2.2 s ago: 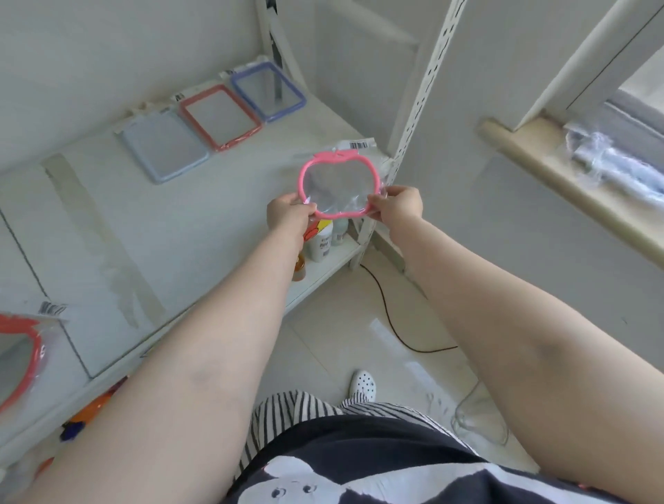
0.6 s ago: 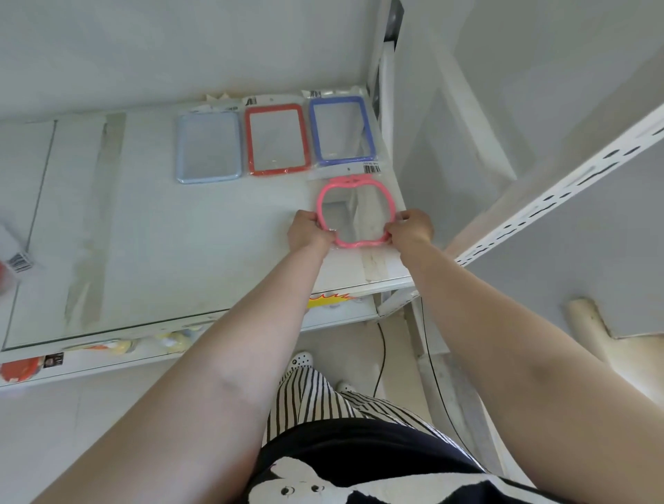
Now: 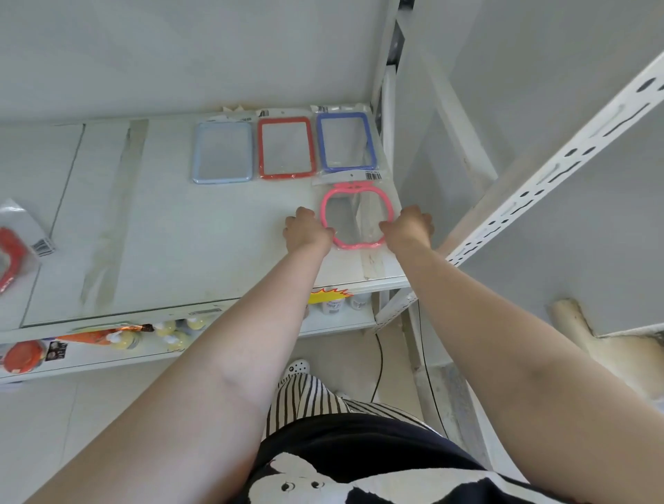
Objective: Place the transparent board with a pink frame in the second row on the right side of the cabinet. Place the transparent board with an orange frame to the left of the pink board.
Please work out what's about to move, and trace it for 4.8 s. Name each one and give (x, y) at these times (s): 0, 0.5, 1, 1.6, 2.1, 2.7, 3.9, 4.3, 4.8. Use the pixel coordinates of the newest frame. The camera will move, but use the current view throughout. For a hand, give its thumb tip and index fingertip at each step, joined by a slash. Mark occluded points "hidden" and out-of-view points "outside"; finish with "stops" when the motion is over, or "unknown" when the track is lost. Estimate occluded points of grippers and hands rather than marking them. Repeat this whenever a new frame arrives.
orange apple-shaped mirror: (5, 260) (5, 260) (5, 260) (5, 260) (5, 260) (2, 267) (115, 404) (202, 466) (292, 379)
left hand: (331, 229)/(310, 214) (225, 259)/(218, 228) outside outside outside outside (2, 439)/(24, 407) (110, 497)/(113, 467) (221, 389)/(226, 363)
right hand: (386, 224)/(406, 216) (263, 252)/(263, 224) outside outside outside outside (46, 501)/(100, 467) outside (269, 458)/(312, 433)

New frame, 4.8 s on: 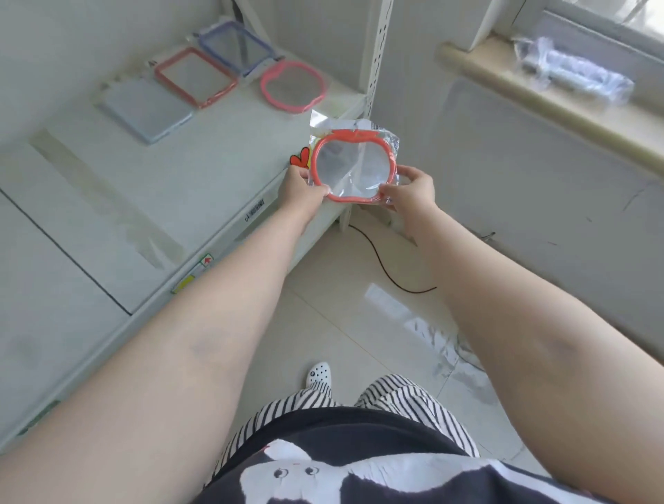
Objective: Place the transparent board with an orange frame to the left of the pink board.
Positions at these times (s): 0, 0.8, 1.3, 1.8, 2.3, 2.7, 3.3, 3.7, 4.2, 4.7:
orange apple-shaped mirror: (354, 166) (283, 99) (244, 108) (250, 123) (249, 123) (249, 123) stops
left hand: (325, 186)/(314, 175) (280, 122)/(268, 127) (244, 129)/(240, 132) (252, 142)/(226, 153) (275, 131)/(240, 115) (280, 127)/(247, 104) (274, 103)/(241, 74) (273, 105)/(242, 83) (266, 107)/(245, 86) (221, 189)/(198, 171)
right hand: (381, 193)/(390, 169) (321, 99)/(315, 81) (277, 103)/(268, 85) (281, 114)/(271, 101) (288, 93)/(284, 89) (295, 103)/(292, 85) (286, 97)/(283, 74) (286, 99)/(281, 77) (287, 88)/(279, 77) (254, 143)/(230, 130)

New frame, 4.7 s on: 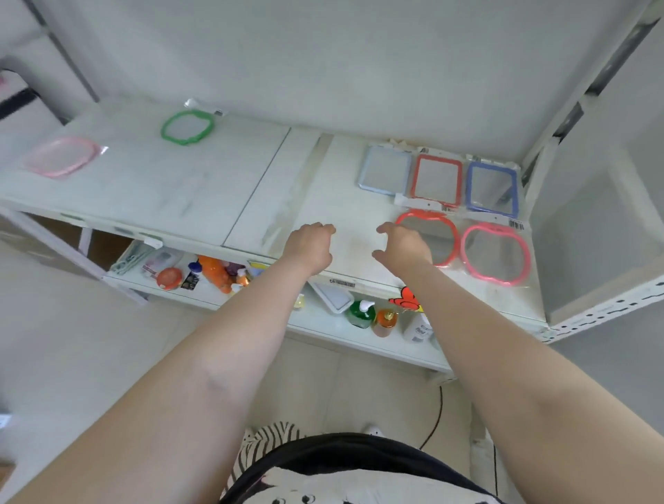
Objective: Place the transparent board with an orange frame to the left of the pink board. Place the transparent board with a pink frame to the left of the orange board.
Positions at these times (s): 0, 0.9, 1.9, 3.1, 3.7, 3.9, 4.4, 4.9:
light pink apple-shaped mirror: (62, 157) (62, 157) (62, 157) (62, 157) (50, 166) (54, 168) (82, 246) (148, 315)
left hand: (322, 251)/(330, 227) (70, 251)/(90, 231) (46, 156)/(64, 144) (30, 164)/(35, 155) (17, 163)/(28, 159) (26, 169)/(42, 167) (50, 243)/(62, 240) (125, 305)/(137, 304)
right hand: (378, 251)/(380, 228) (137, 252)/(144, 226) (102, 160)/(110, 145) (62, 160)/(87, 156) (30, 178)/(75, 171) (35, 181)/(47, 188) (66, 273)/(64, 279) (120, 351)/(119, 354)

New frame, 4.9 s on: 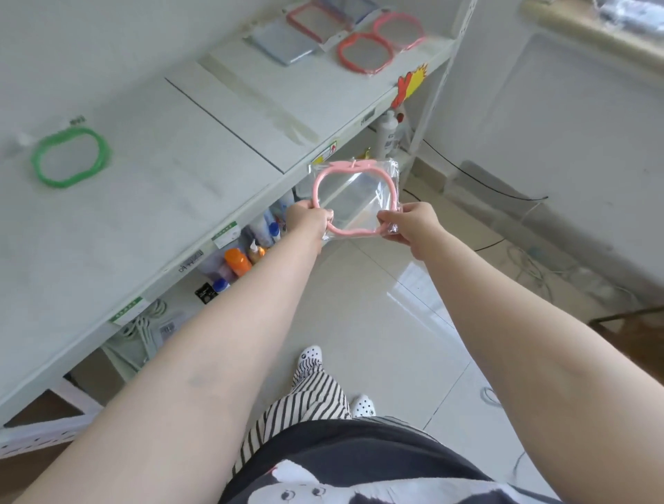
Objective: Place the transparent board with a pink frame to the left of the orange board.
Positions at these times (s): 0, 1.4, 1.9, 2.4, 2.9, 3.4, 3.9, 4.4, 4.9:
light pink apple-shaped mirror: (355, 198) (403, 63) (360, 63) (329, 71) (328, 77) stops
left hand: (331, 218)/(331, 214) (387, 75)/(389, 70) (334, 41)/(330, 35) (291, 48)/(289, 42) (337, 54)/(330, 47) (343, 58)/(329, 45) (347, 55)/(333, 38) (373, 62)/(359, 40) (366, 43)/(356, 28)
right hand: (380, 220)/(382, 221) (426, 69)/(428, 72) (388, 52)/(388, 57) (353, 62)/(358, 54) (347, 59)/(358, 58) (357, 51)/(357, 51) (365, 51)/(364, 40) (388, 45)/(391, 31) (392, 29)/(394, 18)

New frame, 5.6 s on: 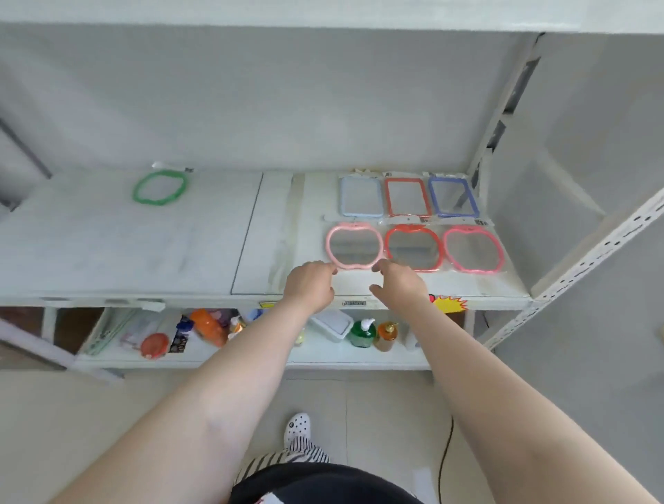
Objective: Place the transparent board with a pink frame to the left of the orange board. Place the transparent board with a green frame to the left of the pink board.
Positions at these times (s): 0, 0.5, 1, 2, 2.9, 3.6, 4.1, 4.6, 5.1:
green apple-shaped mirror: (160, 187) (160, 187) (160, 187) (160, 187) (160, 187) (155, 193) (104, 193) (68, 253) (102, 334)
left hand: (324, 284)/(334, 266) (201, 313)/(214, 292) (58, 293)/(80, 271) (27, 232)/(44, 220) (100, 201)/(112, 189) (125, 197)/(125, 195) (76, 206)/(63, 200) (24, 272)/(9, 263) (45, 354)/(52, 341)
right hand: (375, 283)/(375, 266) (259, 300)/(258, 282) (131, 294)/(138, 273) (84, 226)/(90, 215) (135, 205)/(150, 193) (149, 199)/(158, 196) (96, 201)/(99, 199) (42, 274)/(71, 269) (59, 371)/(105, 365)

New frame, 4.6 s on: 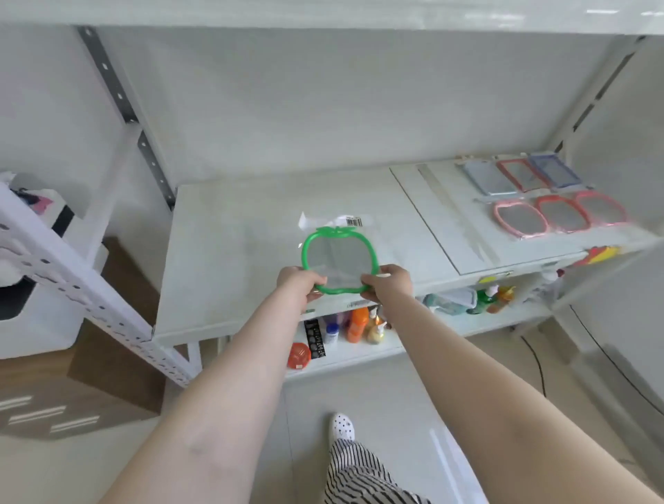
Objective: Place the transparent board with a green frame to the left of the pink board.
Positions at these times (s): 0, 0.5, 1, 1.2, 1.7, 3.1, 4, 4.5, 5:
green apple-shaped mirror: (339, 260) (436, 326) (580, 372) (587, 362) (546, 278) (478, 228) (474, 228) (481, 226) (481, 226)
left hand: (325, 284)/(317, 276) (419, 349)/(407, 338) (560, 390)/(553, 382) (570, 380)/(566, 371) (535, 297)/(532, 291) (478, 240)/(467, 242) (502, 236)/(469, 216) (519, 219)/(492, 202) (536, 233)/(507, 213)
right hand: (361, 280)/(374, 271) (461, 356)/(478, 345) (614, 410)/(637, 407) (622, 396)/(642, 390) (575, 300)/(582, 299) (514, 229)/(513, 227) (519, 229)/(519, 217) (543, 213)/(545, 203) (558, 223)/(556, 216)

